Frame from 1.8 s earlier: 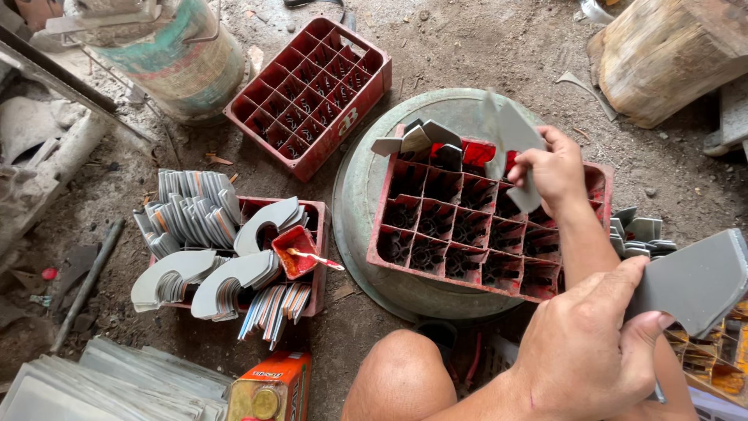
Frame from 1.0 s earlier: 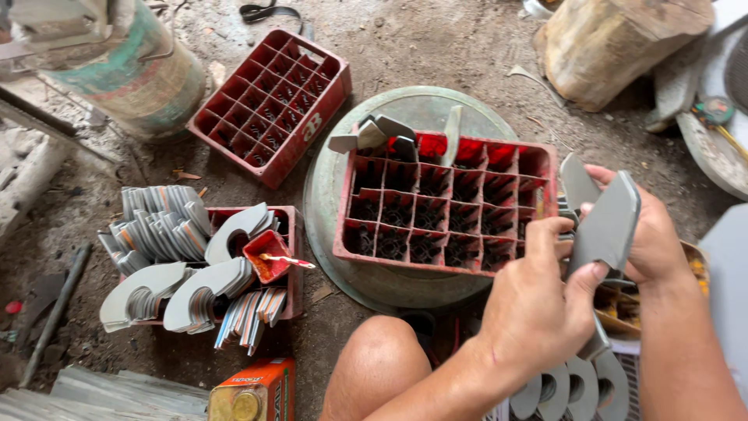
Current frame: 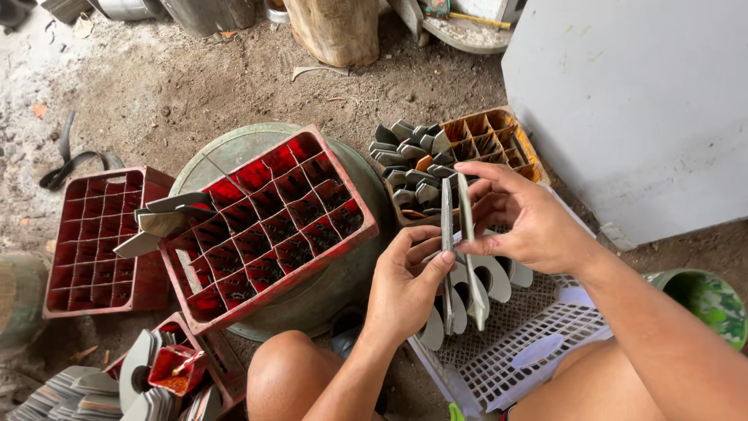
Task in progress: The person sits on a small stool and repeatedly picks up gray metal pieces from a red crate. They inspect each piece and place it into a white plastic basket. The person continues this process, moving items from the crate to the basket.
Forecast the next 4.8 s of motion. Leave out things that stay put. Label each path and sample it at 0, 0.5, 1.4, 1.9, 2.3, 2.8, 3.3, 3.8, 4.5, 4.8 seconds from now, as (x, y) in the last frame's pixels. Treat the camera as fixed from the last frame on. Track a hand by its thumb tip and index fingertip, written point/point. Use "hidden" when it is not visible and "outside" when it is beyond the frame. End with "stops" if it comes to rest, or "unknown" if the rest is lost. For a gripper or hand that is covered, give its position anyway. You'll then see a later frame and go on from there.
gray curved plate stack: (448, 251) (446, 257) (447, 264) (448, 267) (448, 268) (445, 271) (454, 263) (451, 263) (456, 263) (472, 268)
gray curved plate: (470, 248) (453, 258) (453, 264) (454, 267) (453, 268) (451, 271) (460, 264) (456, 263) (461, 264) (476, 268)
left hand: (450, 253)/(442, 233) (453, 257)/(443, 240) (454, 263)/(444, 242) (451, 264)/(444, 247) (450, 266)/(442, 247) (449, 265)/(448, 248) (457, 274)/(465, 275) (456, 280)/(462, 281) (440, 261)/(465, 299) (454, 272)/(477, 307)
right hand: (465, 253)/(457, 171) (454, 258)/(445, 180) (455, 263)/(444, 186) (452, 269)/(442, 187) (456, 271)/(445, 190) (454, 260)/(442, 194) (449, 262)/(447, 180) (444, 262)/(442, 191) (505, 242)/(473, 176) (496, 163)/(479, 217)

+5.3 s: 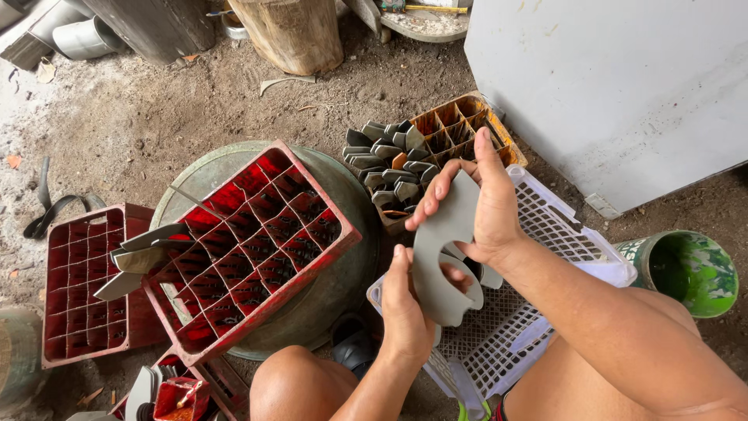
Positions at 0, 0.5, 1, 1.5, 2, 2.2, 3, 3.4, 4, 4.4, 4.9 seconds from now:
gray curved plate stack: (442, 243) (446, 250) (449, 238) (454, 238) (469, 248) (469, 247) (458, 216) (472, 287) (426, 278) (431, 274) (435, 265)
gray curved plate: (444, 243) (448, 250) (451, 238) (456, 238) (472, 248) (472, 247) (462, 216) (474, 287) (428, 278) (433, 273) (437, 264)
left hand: (393, 248)/(444, 257) (399, 252)/(446, 293) (470, 274)/(439, 258) (471, 271)/(447, 257) (455, 262)/(454, 295) (458, 263)/(457, 297) (484, 272)/(462, 244) (400, 246)/(388, 240) (365, 278)/(355, 269) (361, 281)/(353, 274) (367, 279)/(360, 277)
right hand: (492, 129)/(448, 193) (490, 142)/(452, 217) (476, 140)/(434, 201) (456, 141)/(443, 202) (494, 124)/(477, 203) (462, 142)/(472, 204) (457, 232)/(459, 189) (473, 291)/(474, 261) (415, 293)/(423, 288) (419, 298)/(416, 281) (419, 305)/(418, 292)

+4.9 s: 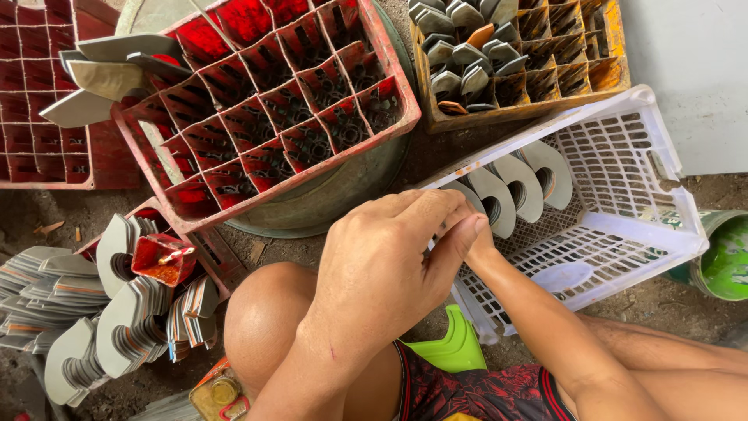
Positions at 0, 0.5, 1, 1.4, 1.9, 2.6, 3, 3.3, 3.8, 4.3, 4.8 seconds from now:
pale greenish curved plate: (213, 26) (213, 26) (213, 26) outside (138, 32) (91, 28) (67, 39) (44, 21) outside (590, 48) (608, 100)
dark gray curved plate: (158, 67) (158, 67) (158, 67) (158, 67) (158, 67) (158, 67) (100, 54) (85, 38) (277, 61) (473, 57) (576, 107)
left hand: (476, 225)/(462, 219) (462, 272)/(430, 260) (400, 181)/(382, 205) (312, 129)/(315, 166) (295, 111)/(295, 146) (216, 95)/(221, 111) (231, 107)/(236, 116) (230, 112)/(239, 121) (269, 115)/(225, 93) (493, 141)/(460, 99) (585, 197)/(570, 140)
right hand: (435, 234)/(436, 221) (454, 227)/(454, 213) (216, 68)/(235, 46) outside (142, 62)/(118, 12) (121, 56)/(94, 14) (102, 61)/(80, 33) (63, 34)/(31, 7) (252, 14)/outside (662, 34)/(604, 13) (612, 145)/(581, 107)

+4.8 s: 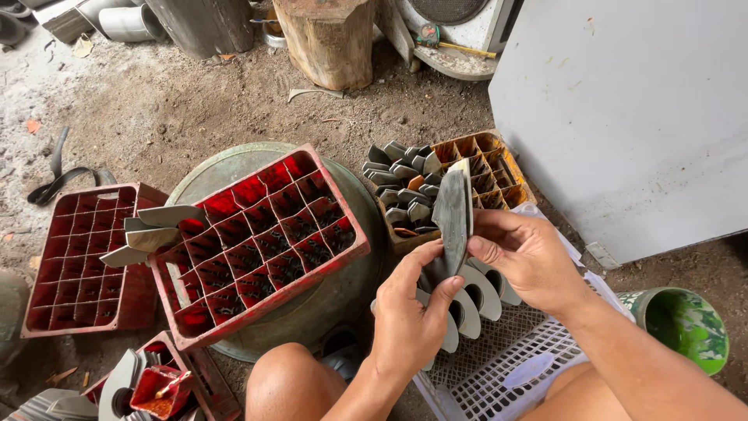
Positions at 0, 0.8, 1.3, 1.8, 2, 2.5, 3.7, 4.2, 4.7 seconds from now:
pale greenish curved plate: (466, 216) (458, 224) (491, 247) (500, 262) (494, 267) (472, 259) (473, 287) (468, 281) (501, 293)
dark gray curved plate: (451, 222) (446, 227) (496, 241) (512, 258) (505, 264) (497, 245) (490, 283) (486, 276) (517, 288)
left hand: (460, 278)/(442, 243) (455, 282)/(434, 250) (470, 300)/(457, 268) (481, 320)/(467, 280) (483, 324)/(466, 284) (448, 291)/(470, 272) (470, 297)/(484, 301) (464, 296)/(473, 292) (489, 308)/(491, 320)
right hand: (471, 243)/(456, 222) (464, 258)/(451, 242) (503, 222)/(477, 186) (516, 230)/(490, 203) (503, 234)/(479, 207) (510, 215)/(491, 200) (466, 288)/(465, 184) (466, 257)/(452, 211) (534, 187)/(504, 224)

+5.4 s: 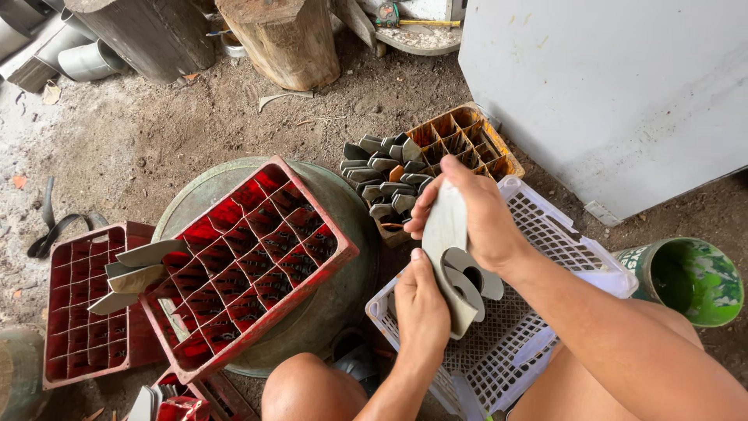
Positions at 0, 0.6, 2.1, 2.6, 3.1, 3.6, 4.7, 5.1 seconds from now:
pale greenish curved plate: (445, 251) (441, 254) (372, 259) (310, 244) (249, 231) (262, 258) (444, 283) (442, 284)
dark gray curved plate: (444, 251) (440, 254) (371, 261) (310, 246) (249, 231) (258, 257) (441, 283) (440, 284)
gray curved plate: (150, 253) (150, 253) (150, 253) (140, 246) (127, 238) (277, 178) (454, 274) (448, 279)
left hand: (417, 251)/(455, 274) (389, 253)/(450, 287) (375, 277)/(377, 257) (295, 264)/(301, 240) (256, 268)/(278, 244) (256, 263)/(261, 241) (451, 280)/(448, 262) (452, 285)/(449, 265)
right hand: (458, 157)/(429, 203) (469, 147)/(437, 207) (271, 167)/(288, 209) (184, 243)/(173, 231) (165, 227)/(158, 222) (299, 164)/(252, 120) (461, 281)/(447, 205) (456, 281)/(442, 203)

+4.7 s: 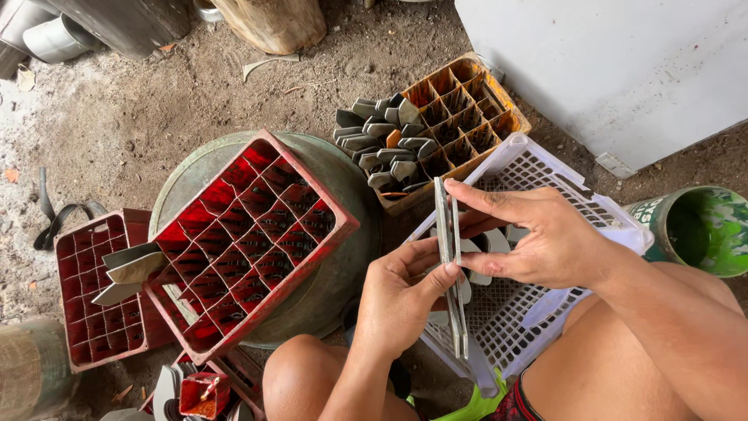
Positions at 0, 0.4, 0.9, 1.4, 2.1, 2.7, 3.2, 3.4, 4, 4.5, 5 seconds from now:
pale greenish curved plate: (448, 267) (446, 269) (449, 281) (461, 282) (456, 263) (448, 264) (450, 275) (453, 265) (461, 254) (449, 257) (464, 251)
dark gray curved plate: (444, 267) (443, 269) (447, 281) (458, 282) (453, 264) (446, 264) (448, 275) (450, 265) (459, 254) (446, 257) (461, 251)
gray curved plate: (458, 267) (448, 268) (449, 280) (462, 282) (455, 265) (449, 265) (448, 278) (451, 270) (466, 259) (456, 259) (476, 252)
left hand: (455, 265)/(451, 242) (456, 269)/(452, 246) (460, 277)/(458, 256) (473, 288)/(480, 278) (470, 280)/(468, 251) (464, 275)/(471, 261) (463, 273)/(470, 266) (465, 273)/(468, 256) (473, 268)/(473, 252) (422, 235)/(457, 268) (445, 247)/(473, 282)
right hand: (466, 267)/(446, 185) (461, 266)/(441, 183) (468, 263)/(440, 200) (470, 279)/(450, 190) (457, 238)/(435, 189) (459, 283)/(443, 148) (438, 267)/(421, 182) (456, 217)/(427, 185) (453, 213)/(433, 198) (446, 215)/(430, 206) (480, 131)/(458, 192)

